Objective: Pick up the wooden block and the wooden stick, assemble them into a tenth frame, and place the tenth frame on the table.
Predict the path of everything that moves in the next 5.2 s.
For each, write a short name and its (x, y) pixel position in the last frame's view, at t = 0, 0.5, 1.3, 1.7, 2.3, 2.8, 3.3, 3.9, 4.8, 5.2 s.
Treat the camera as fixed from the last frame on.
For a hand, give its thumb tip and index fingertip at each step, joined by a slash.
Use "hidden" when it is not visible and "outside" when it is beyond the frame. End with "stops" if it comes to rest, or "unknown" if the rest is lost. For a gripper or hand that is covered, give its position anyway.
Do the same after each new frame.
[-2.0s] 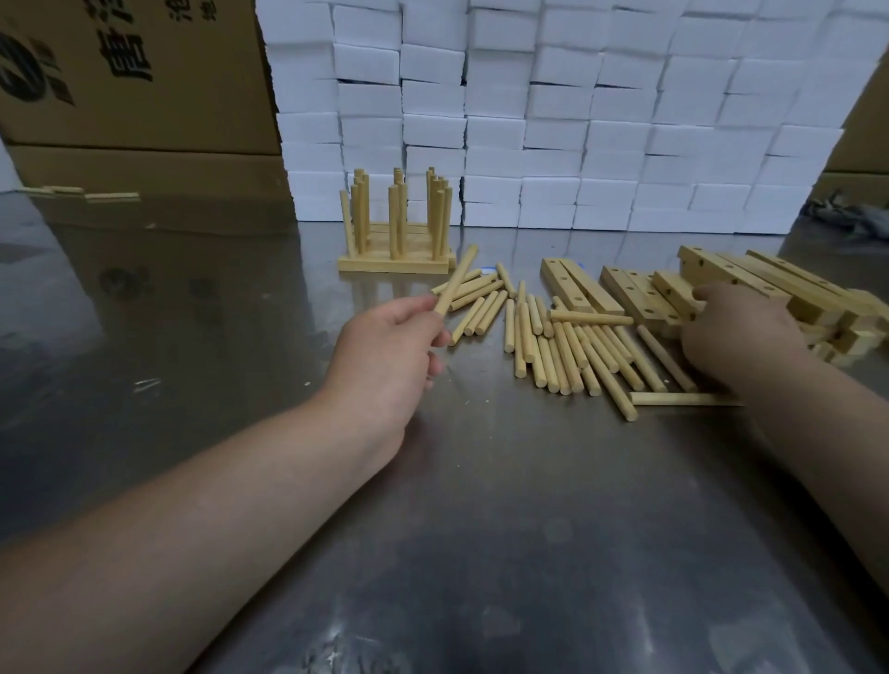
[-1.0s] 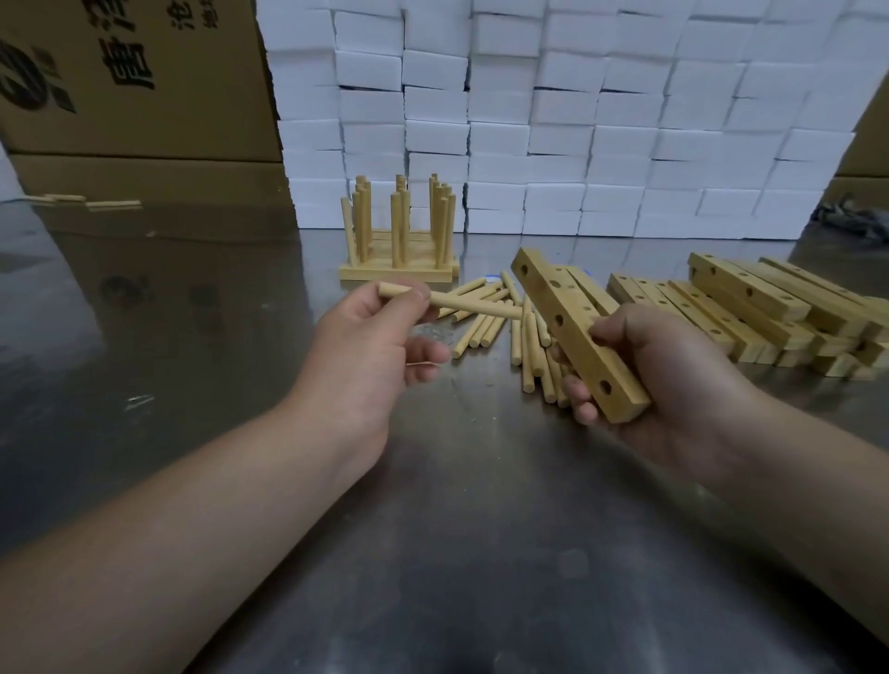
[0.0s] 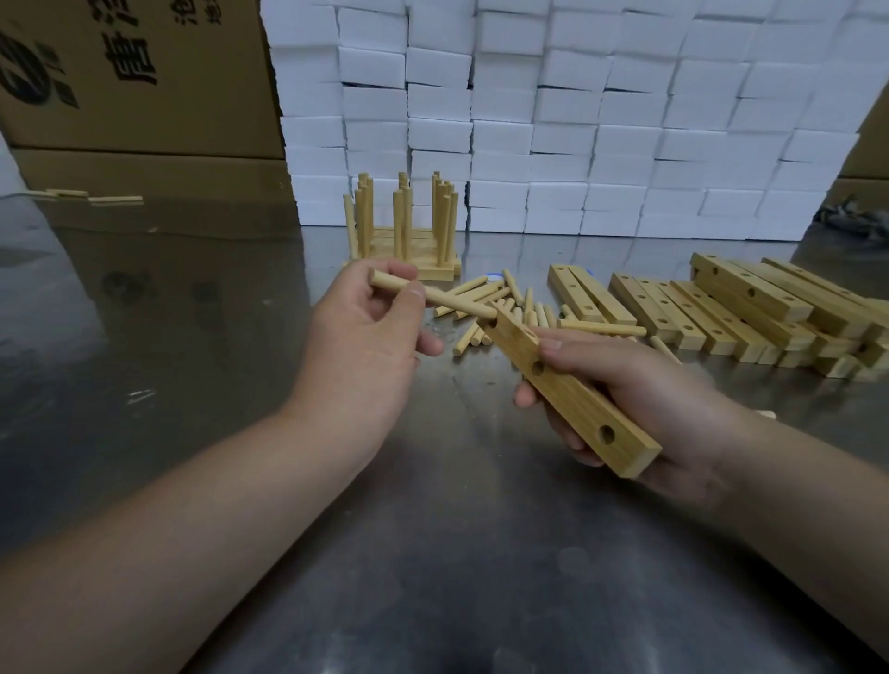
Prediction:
wooden block with holes: (567, 389) (585, 370) (576, 385) (570, 388) (605, 340) (596, 339) (600, 328) (587, 330) (596, 319) (580, 337)
round wooden stick: (433, 295) (460, 307) (460, 321) (459, 321) (524, 256) (513, 249) (514, 243) (490, 248) (505, 235) (486, 242)
round wooden stick: (467, 336) (467, 336) (467, 336) (467, 336) (467, 336) (449, 357) (519, 335) (525, 337) (498, 332) (487, 330)
left hand: (415, 274)/(425, 270) (442, 297)/(464, 305) (451, 313)/(462, 323) (447, 308)/(467, 336) (479, 349)/(473, 293) (455, 364)/(447, 342) (482, 336)/(504, 325) (496, 336)/(522, 312) (501, 343)/(504, 355) (505, 338)/(518, 319)
right hand: (530, 345)/(487, 335) (546, 325)/(515, 309) (528, 354)/(509, 292) (527, 358)/(501, 290) (582, 298)/(575, 258) (573, 299)/(570, 261) (590, 288)/(556, 284) (581, 287)/(549, 245) (596, 284)/(578, 228) (579, 301)/(550, 280)

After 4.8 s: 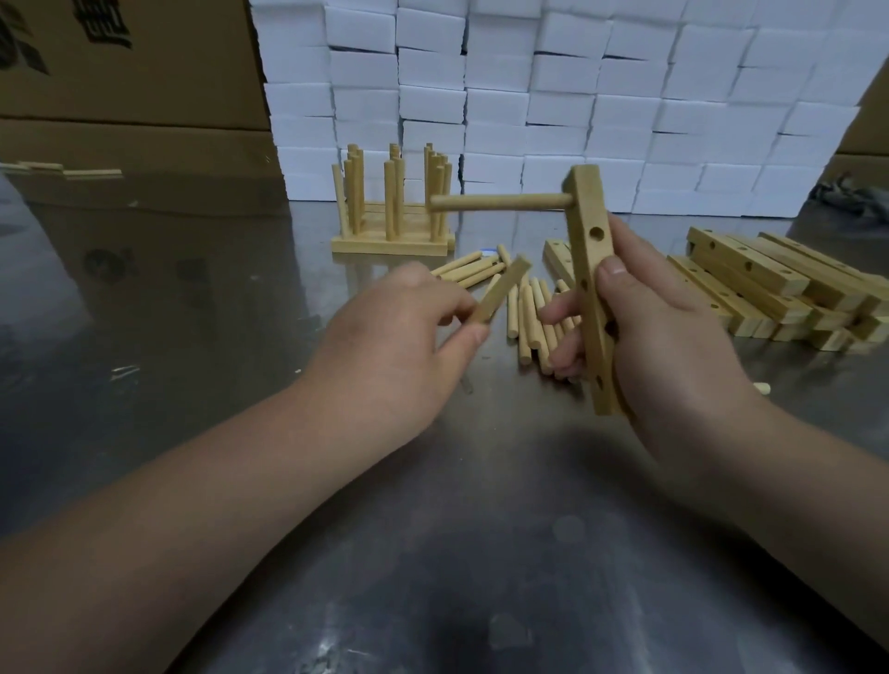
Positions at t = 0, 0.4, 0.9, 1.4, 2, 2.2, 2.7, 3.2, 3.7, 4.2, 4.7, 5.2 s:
wooden block with holes: (594, 289) (578, 309) (581, 305) (571, 296) (566, 297) (598, 286) (588, 383) (584, 381) (536, 314) (575, 281) (593, 314) (622, 328)
round wooden stick: (501, 202) (482, 210) (481, 226) (457, 229) (458, 233) (485, 211) (470, 297) (474, 300) (559, 200) (617, 179) (592, 198) (590, 203)
round wooden stick: (496, 296) (485, 292) (515, 313) (508, 323) (501, 319) (513, 299) (492, 393) (490, 400) (493, 246) (552, 202) (558, 233) (577, 251)
round wooden stick: (513, 313) (513, 313) (513, 313) (513, 313) (513, 313) (513, 313) (513, 313) (513, 313) (513, 313) (513, 313) (505, 337) (486, 350)
left hand: (497, 314)/(501, 326) (502, 308)/(516, 288) (492, 300)/(520, 303) (518, 316)/(559, 334) (491, 272)/(509, 328) (406, 214)/(420, 221) (472, 287)/(496, 311) (464, 260)/(495, 308) (409, 240)/(444, 290) (448, 312)/(483, 302) (531, 366)/(527, 319) (460, 340)/(456, 335)
right hand: (596, 253)/(578, 194) (577, 271)/(547, 250) (572, 269)/(534, 269) (568, 265)/(530, 210) (562, 270)/(542, 206) (595, 256)/(588, 185) (542, 288)/(528, 225) (538, 288)/(518, 222) (585, 260)/(611, 248) (630, 241)/(636, 233) (623, 258)/(611, 254) (633, 267)/(606, 262)

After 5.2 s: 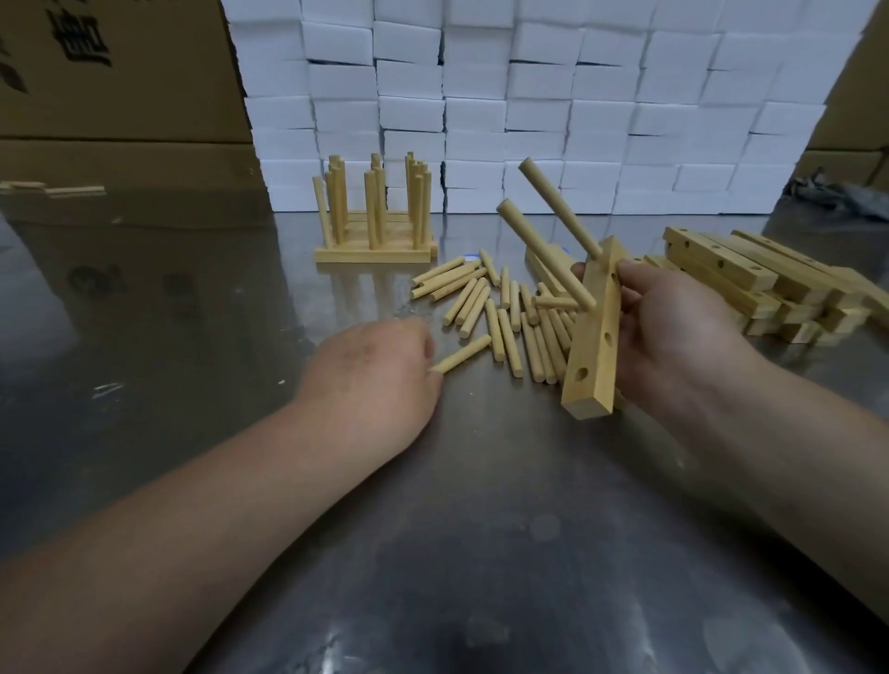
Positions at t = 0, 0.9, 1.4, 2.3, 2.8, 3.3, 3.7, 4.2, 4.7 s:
wooden block with holes: (597, 328) (626, 321) (620, 326) (622, 322) (615, 322) (607, 322) (555, 271) (569, 264) (579, 260)
round wooden stick: (561, 208) (568, 209) (548, 217) (545, 211) (556, 197) (567, 181) (508, 134) (501, 174) (506, 185)
round wooden stick: (547, 256) (557, 277) (543, 294) (541, 298) (539, 280) (537, 262) (485, 224) (478, 248) (494, 259)
round wooden stick: (458, 356) (554, 389) (539, 390) (530, 402) (506, 358) (497, 347) (455, 302) (480, 332) (493, 312)
left hand: (440, 346)/(437, 341) (515, 385)/(559, 327) (524, 382)/(554, 343) (526, 393)/(538, 424) (558, 366)/(578, 381) (570, 378)/(608, 383) (532, 329)/(564, 333) (545, 348)/(556, 343) (502, 303)/(514, 302)
right hand: (605, 269)/(580, 264) (638, 249)/(608, 226) (638, 245)/(608, 219) (645, 234)/(600, 218) unknown

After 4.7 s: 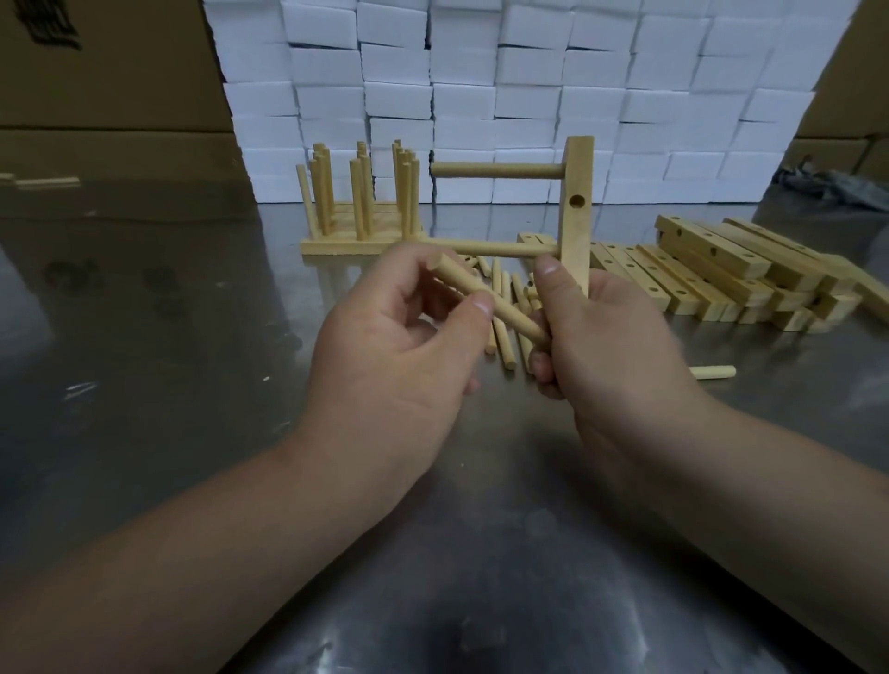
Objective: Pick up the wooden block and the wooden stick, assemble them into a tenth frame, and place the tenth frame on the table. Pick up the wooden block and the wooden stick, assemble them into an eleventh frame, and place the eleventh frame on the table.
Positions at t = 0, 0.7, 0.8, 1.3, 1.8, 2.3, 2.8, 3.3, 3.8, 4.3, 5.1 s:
wooden block with holes: (574, 247) (581, 249) (577, 245) (551, 254) (545, 256) (562, 241) (543, 271) (475, 218) (351, 243) (370, 245) (356, 249)
round wooden stick: (497, 170) (500, 143) (489, 137) (461, 156) (445, 165) (543, 109) (595, 159) (518, 128) (390, 204) (408, 206) (409, 205)
round wooden stick: (486, 247) (498, 228) (493, 229) (475, 251) (462, 265) (481, 191) (491, 205) (432, 171) (340, 206) (358, 210) (359, 206)
round wooden stick: (489, 299) (501, 343) (503, 347) (503, 358) (499, 369) (417, 265) (395, 233) (345, 201) (284, 205) (308, 206) (310, 204)
left hand: (496, 292)/(508, 291) (503, 346)/(523, 334) (509, 351)/(525, 358) (513, 335)/(548, 320) (501, 373)/(508, 413) (387, 231)/(398, 256) (457, 321)/(451, 295) (416, 277)/(415, 266) (315, 252)/(306, 247) (334, 253)/(307, 251) (381, 259)/(372, 230)
right hand: (540, 246)/(533, 297) (579, 233)/(531, 273) (576, 231)/(527, 274) (558, 240)/(521, 291) (553, 248)/(524, 300) (512, 260)/(493, 282) (483, 300)/(464, 308) (443, 365)/(433, 356) (439, 370)/(430, 365) (438, 376)/(428, 370) (436, 373)/(429, 374)

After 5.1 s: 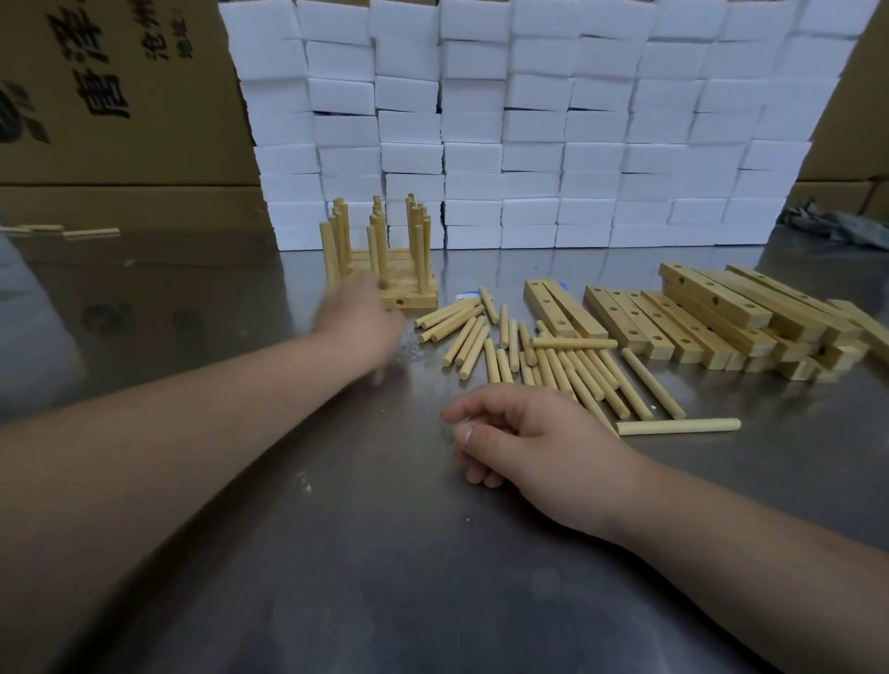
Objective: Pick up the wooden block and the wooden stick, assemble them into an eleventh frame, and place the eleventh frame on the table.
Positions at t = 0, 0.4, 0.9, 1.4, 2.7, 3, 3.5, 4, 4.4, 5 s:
wooden block with holes: (714, 295) (714, 295) (714, 295) (698, 300) (600, 420) (593, 418) (599, 415) (595, 423) (589, 429) (535, 356)
round wooden stick: (440, 311) (440, 311) (443, 312) (439, 311) (479, 361) (470, 363) (468, 368) (460, 374) (463, 372) (433, 330)
left hand: (394, 308)/(386, 281) (436, 334)/(447, 330) (428, 323)/(424, 308) (415, 302)/(426, 292) (445, 323)/(463, 328) (450, 326)/(464, 331) (453, 330)/(479, 328) (468, 339)/(484, 343) (457, 324)/(479, 369) (421, 294)/(439, 320)
right hand: (443, 426)/(436, 428) (455, 415)/(445, 424) (722, 322)/(750, 300) (738, 325)/(733, 320) (567, 296)/(528, 328) (544, 319)/(516, 317) (545, 308)/(529, 285) (532, 316)/(511, 288) (529, 316)/(508, 300) (515, 346)/(507, 281)

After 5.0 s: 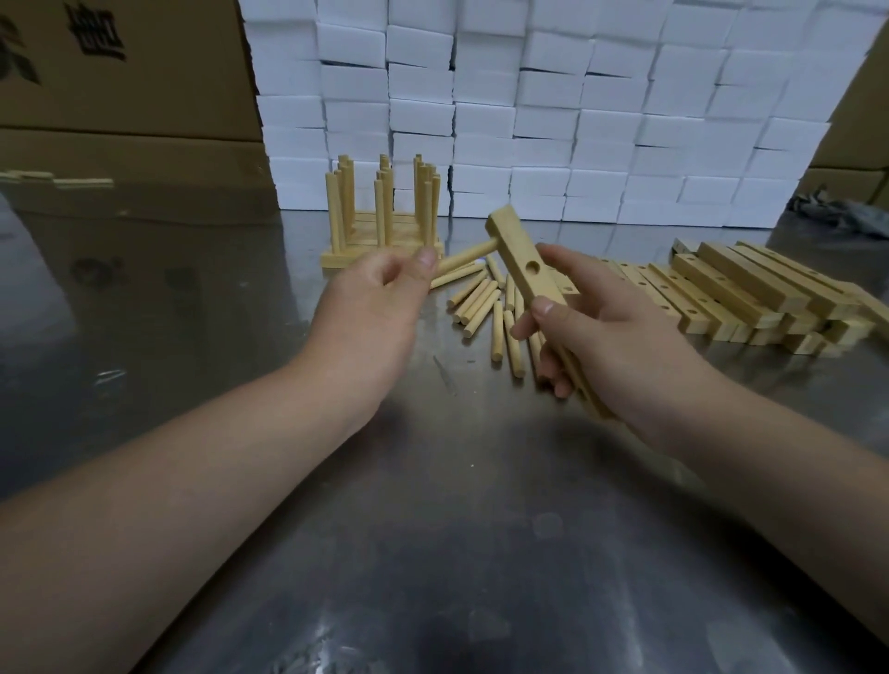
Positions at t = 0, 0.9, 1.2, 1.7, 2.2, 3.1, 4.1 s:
wooden block with holes: (547, 308) (548, 308) (613, 298) (593, 304) (575, 307) (562, 309) (559, 302)
round wooden stick: (451, 261) (456, 254) (548, 221) (517, 228) (508, 212) (463, 237) (453, 233)
round wooden stick: (497, 331) (497, 331) (497, 331) (475, 356) (470, 309) (490, 319) (504, 313)
left hand: (433, 239)/(451, 268) (436, 226)/(427, 212) (518, 378)/(521, 339) (476, 356)/(467, 327) (491, 315)/(487, 311) (491, 322)/(499, 315) (497, 304)/(504, 328)
right hand: (527, 299)/(522, 233) (529, 283)/(517, 220) (601, 276)/(579, 277) (574, 284)/(572, 266) (564, 282)/(531, 289) (543, 291)/(507, 297) (552, 268)/(504, 228)

